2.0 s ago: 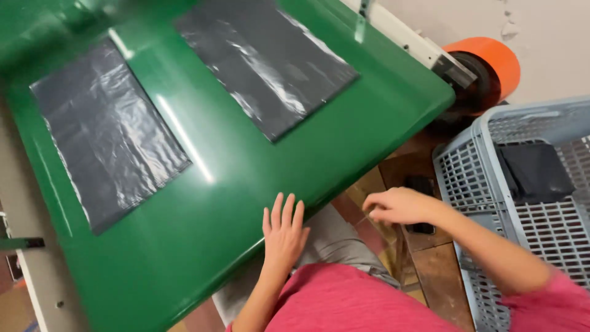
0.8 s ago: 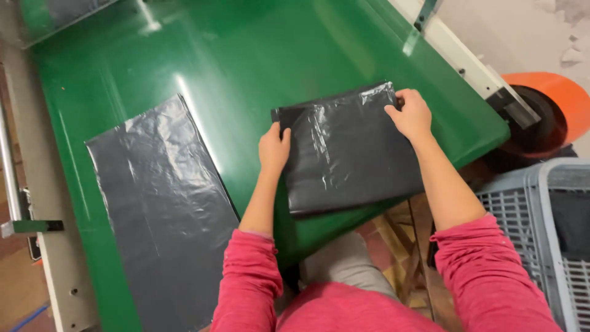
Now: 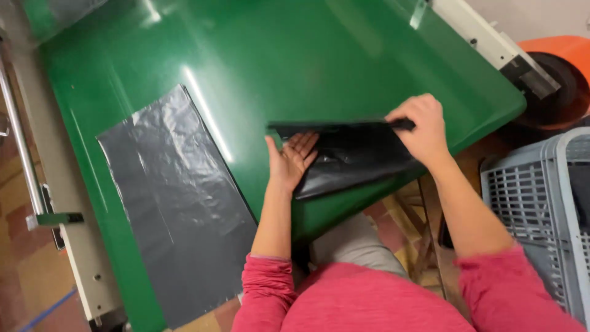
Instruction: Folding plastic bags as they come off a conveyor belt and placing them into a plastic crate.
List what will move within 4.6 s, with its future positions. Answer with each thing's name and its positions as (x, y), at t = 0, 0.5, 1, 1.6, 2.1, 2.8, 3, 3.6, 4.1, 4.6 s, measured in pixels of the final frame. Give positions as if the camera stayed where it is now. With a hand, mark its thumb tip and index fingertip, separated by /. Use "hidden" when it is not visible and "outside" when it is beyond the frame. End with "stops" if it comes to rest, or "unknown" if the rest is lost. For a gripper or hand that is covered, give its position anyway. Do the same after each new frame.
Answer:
black plastic bag: (350, 157) (356, 178) (355, 192) (358, 198) stops
black plastic bag: (180, 203) (180, 203) (180, 203) (180, 203) (195, 212) (226, 216) (228, 223) (207, 258) (196, 274) (218, 279)
left hand: (266, 134)/(302, 127) (316, 228)/(312, 205) (318, 193)/(331, 216) (306, 274)/(286, 254) outside (123, 244)/(117, 241) (129, 242)/(119, 239) (73, 314)/(122, 278) outside outside
right hand: (394, 127)/(394, 120) (374, 219)/(364, 194) (366, 247)/(354, 239) (367, 271)/(373, 258) outside (189, 198)/(187, 193) (194, 200)/(184, 187) (208, 284)/(197, 288) (216, 326)/(203, 328) outside

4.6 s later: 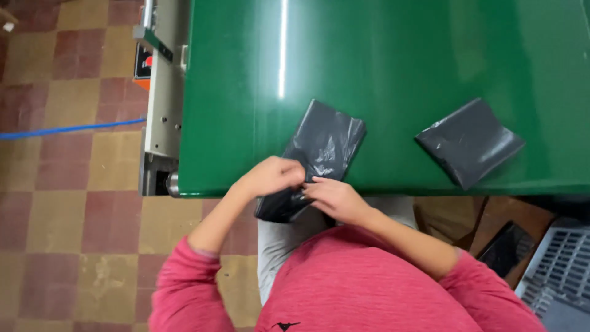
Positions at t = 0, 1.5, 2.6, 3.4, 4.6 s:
black plastic bag: (468, 143) (494, 141) outside hidden hidden
black plastic bag: (313, 155) (503, 130) outside outside outside
black plastic bag: hidden hidden hidden outside (562, 130)
left hand: (301, 182)/(296, 182) (514, 114)/(498, 98) (443, 164)/(444, 148) (449, 197)/(450, 173) (513, 215)/(545, 202)
right hand: (315, 206)/(308, 195) (534, 137)/(589, 126) outside outside outside

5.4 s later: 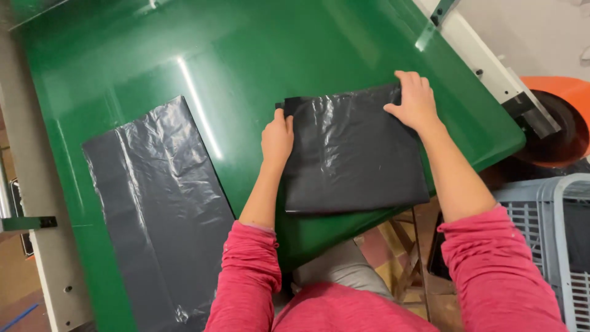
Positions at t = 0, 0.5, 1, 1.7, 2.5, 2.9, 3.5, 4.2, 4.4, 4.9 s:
black plastic bag: (355, 149) (358, 151) (351, 184) (342, 178) (368, 167) (366, 191) stops
black plastic bag: (161, 217) (161, 217) (161, 217) (161, 217) (161, 217) (161, 217) (187, 323) (213, 227) (215, 227) (194, 249)
left hand: (291, 117)/(281, 114) (308, 136)/(331, 136) (306, 220)/(281, 190) (297, 170)/(312, 183) (294, 218)/(281, 213) outside outside (125, 266)/(115, 260) (121, 268)/(114, 264) (69, 287)/(128, 263)
right hand: (388, 103)/(401, 74) (381, 105)/(382, 96) (416, 213)/(406, 205) (357, 216)/(351, 208) (317, 207)/(318, 179) outside outside (194, 192)/(188, 171) (203, 189)/(197, 165) (209, 265)/(199, 270)

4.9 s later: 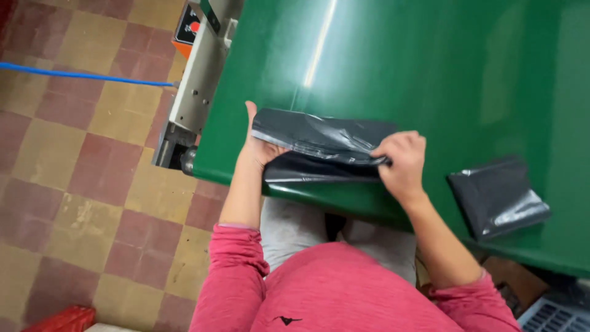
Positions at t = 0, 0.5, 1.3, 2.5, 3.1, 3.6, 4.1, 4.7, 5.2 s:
black plastic bag: (498, 197) (498, 197) (498, 197) (509, 198) (520, 209) outside outside hidden hidden
black plastic bag: (323, 143) (333, 151) (370, 182) (542, 200) (566, 224) outside outside outside outside
black plastic bag: hidden hidden hidden hidden hidden hidden outside outside (568, 204)
left hand: (249, 101)/(296, 114) (281, 164)/(267, 139) (362, 211)/(358, 210) (554, 184)/(547, 167) outside unknown
right hand: (381, 158)/(377, 156) (391, 181)/(387, 180) (357, 238)/(350, 221) outside outside outside outside (526, 311)/(516, 296) outside

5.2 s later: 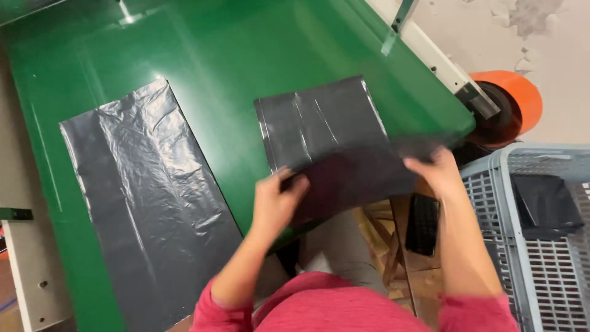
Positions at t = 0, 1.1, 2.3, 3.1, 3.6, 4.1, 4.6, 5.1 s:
black plastic bag: (332, 152) (312, 134) (324, 178) (333, 162) (336, 179) stops
black plastic bag: (152, 207) (152, 207) (152, 207) (152, 207) (138, 230) (154, 236) (192, 190) (189, 191)
left hand: (305, 179)/(301, 174) (284, 113)/(288, 110) (310, 191)/(308, 199) (300, 168)/(292, 167) outside/(105, 311) outside (108, 169)/(101, 168) (113, 179)/(148, 178)
right hand: (408, 163)/(410, 146) (325, 85)/(322, 76) (324, 224)/(309, 215) (297, 188)/(296, 161) (220, 310)/(189, 278) (246, 298)/(237, 291) (187, 141)/(189, 135) (180, 149)/(177, 138)

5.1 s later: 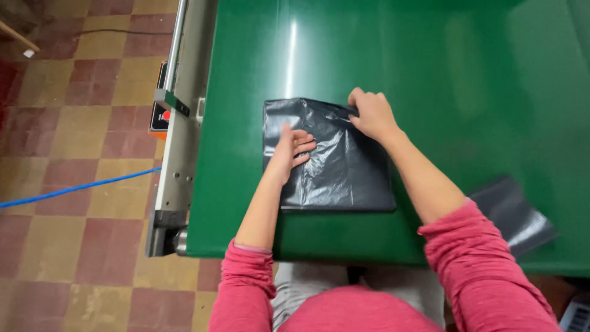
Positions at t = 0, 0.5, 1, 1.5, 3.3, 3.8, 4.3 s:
black plastic bag: (512, 216) (512, 216) (512, 216) (512, 216) outside outside hidden
black plastic bag: (327, 157) (317, 197) (333, 210) (348, 193) outside outside outside
left hand: (286, 125)/(307, 133) (254, 198)/(247, 180) (316, 264)/(308, 258) (332, 186)/(315, 185) outside unknown
right hand: (349, 117)/(353, 105) (357, 232)/(351, 227) (321, 269)/(315, 262) (372, 217)/(363, 209) outside outside outside

